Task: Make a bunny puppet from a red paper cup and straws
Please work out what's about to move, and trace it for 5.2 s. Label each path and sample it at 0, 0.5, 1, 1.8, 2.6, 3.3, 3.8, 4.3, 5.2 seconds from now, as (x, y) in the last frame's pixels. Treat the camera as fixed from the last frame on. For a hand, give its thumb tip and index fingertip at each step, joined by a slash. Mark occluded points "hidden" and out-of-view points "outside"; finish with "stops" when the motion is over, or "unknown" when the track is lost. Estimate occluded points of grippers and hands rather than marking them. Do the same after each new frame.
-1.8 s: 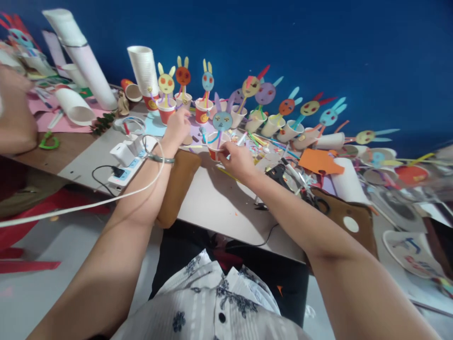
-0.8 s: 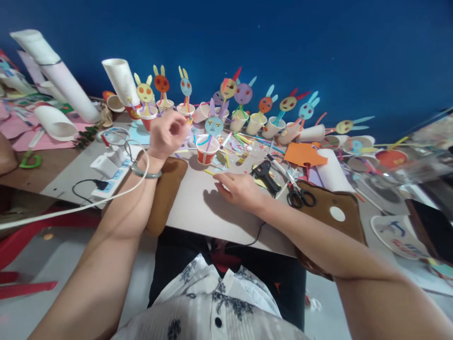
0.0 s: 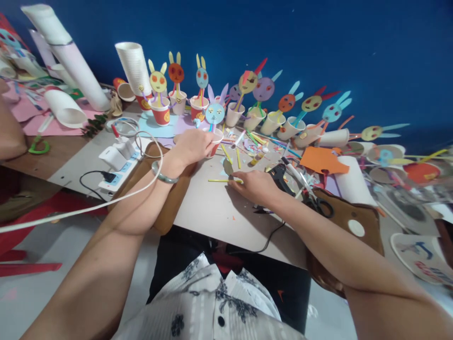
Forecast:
black hot glue gun: (280, 177) (280, 177) (280, 177) (280, 177) (280, 177) (280, 177) (280, 177) (280, 177) (330, 180)
yellow straw: (222, 180) (233, 183) stops
left hand: (213, 142)/(209, 146) (210, 145)/(206, 149) (216, 141)/(207, 145) (216, 135)/(214, 138) (223, 169)/(222, 166) (223, 181)/(219, 178) (223, 181)/(217, 179) (221, 179)/(216, 177) (220, 178)/(217, 176)
right hand: (231, 180)/(233, 176) (231, 176)/(233, 176) (239, 168)/(238, 171) (237, 169)/(233, 166) (321, 239)/(319, 233) (268, 156)/(260, 148) (255, 151)/(251, 150) (278, 150)/(278, 151) (317, 193)/(321, 192)

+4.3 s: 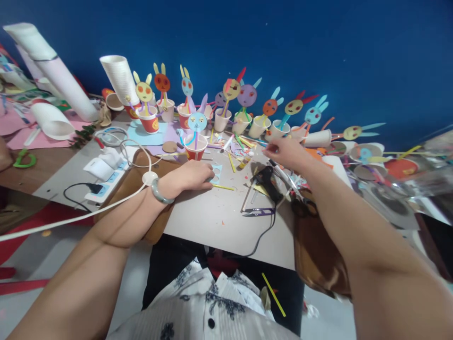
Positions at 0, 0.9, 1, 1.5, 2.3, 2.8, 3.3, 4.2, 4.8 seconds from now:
black hot glue gun: (266, 180) (307, 182) (313, 183) (323, 180) (277, 179) (261, 177) stops
left hand: (210, 184)/(206, 182) (209, 183)/(207, 181) (208, 182)/(207, 181) (208, 182)/(208, 180) (208, 181)/(206, 181) (207, 181)/(206, 181) (211, 181)/(208, 178) (231, 180)/(225, 185) (233, 182)/(231, 181)
right hand: (264, 152)/(265, 154) (299, 194)/(305, 192) (306, 196)/(313, 195) (316, 194)/(321, 193) (278, 187)/(282, 187) (293, 178)/(293, 180) (270, 172)/(275, 175) (237, 188)/(229, 189) (235, 179)/(237, 183)

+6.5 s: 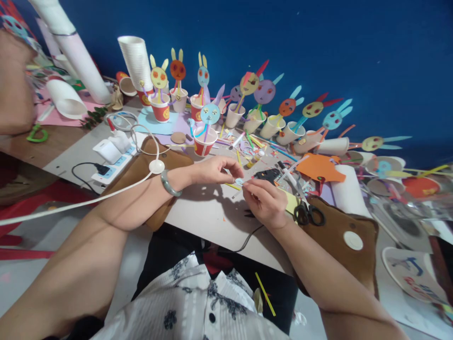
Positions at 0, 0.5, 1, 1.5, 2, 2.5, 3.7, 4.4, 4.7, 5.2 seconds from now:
black hot glue gun: (268, 176) (268, 176) (268, 176) (268, 176) (268, 176) (268, 176) (268, 176) (268, 176) (267, 181) (279, 181)
yellow straw: (233, 186) (233, 186) (233, 186) (228, 183) (223, 162) stops
small light blue paper cutout: (239, 181) (239, 181) (236, 182) (221, 192) (226, 184) stops
left hand: (233, 181)/(240, 178) (234, 181)/(233, 180) (230, 181)/(229, 183) (215, 190)/(216, 191) (215, 188)/(214, 187) (208, 188)/(207, 185) (219, 184)/(217, 186) (221, 181)/(220, 182) (222, 184)/(219, 184) (224, 184)/(222, 184)
right hand: (243, 188)/(240, 188) (236, 184)/(241, 189) (237, 185)/(239, 190) (233, 184)/(235, 186) (253, 178)/(252, 178) (226, 172)/(225, 170) (351, 230)/(358, 235) (292, 208)/(292, 207) (268, 187)/(273, 176) (280, 190)/(287, 176)

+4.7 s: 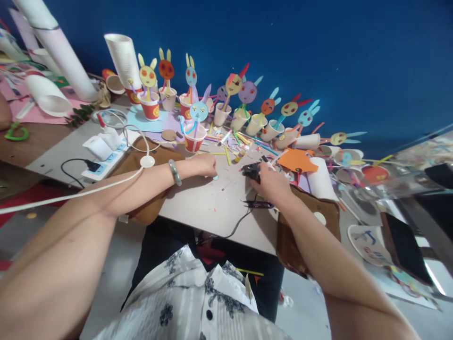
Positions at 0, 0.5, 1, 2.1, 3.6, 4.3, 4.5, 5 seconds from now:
black hot glue gun: (253, 172) (263, 171) (246, 162) (239, 168) (239, 169) (240, 167) stops
left hand: (213, 177)/(210, 177) (214, 177)/(212, 177) (214, 177)/(212, 177) (217, 167)/(223, 166) (224, 166)/(223, 168) (226, 160)/(225, 160) (225, 161)/(224, 160) (226, 159)/(225, 154)
right hand: (254, 178)/(259, 169) (264, 180)/(270, 167) (249, 174)/(251, 175) (240, 176)/(239, 181) (240, 180)/(239, 179) (241, 178)/(241, 178) (241, 177)/(241, 179) (242, 174)/(241, 175)

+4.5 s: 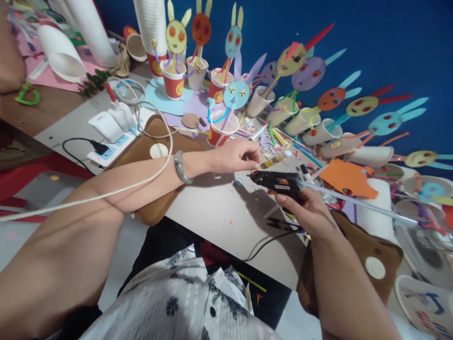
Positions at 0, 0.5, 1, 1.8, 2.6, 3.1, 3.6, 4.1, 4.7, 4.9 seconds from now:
black hot glue gun: (279, 182) (281, 180) (278, 183) (276, 184) (271, 183) (270, 183) (269, 182) (270, 183) (270, 185) (267, 186)
left hand: (255, 167)/(255, 166) (257, 164)/(257, 158) (251, 171)/(253, 172) (244, 172)/(247, 176) (123, 254)/(126, 257) (152, 257)/(162, 262) unknown
right hand: (272, 192)/(269, 191) (275, 188)/(270, 186) (269, 192)/(269, 187) (268, 192)/(271, 193) (263, 192)/(263, 188) (264, 193)/(263, 188) (262, 192)/(259, 185) (263, 193)/(260, 185) (264, 194)/(262, 191) (263, 195)/(267, 201)

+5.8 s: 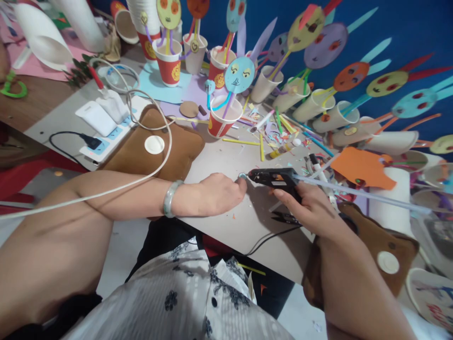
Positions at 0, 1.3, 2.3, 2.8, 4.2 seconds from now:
right hand: (273, 190)/(274, 196) (267, 188)/(286, 201) (267, 190)/(289, 203) stops

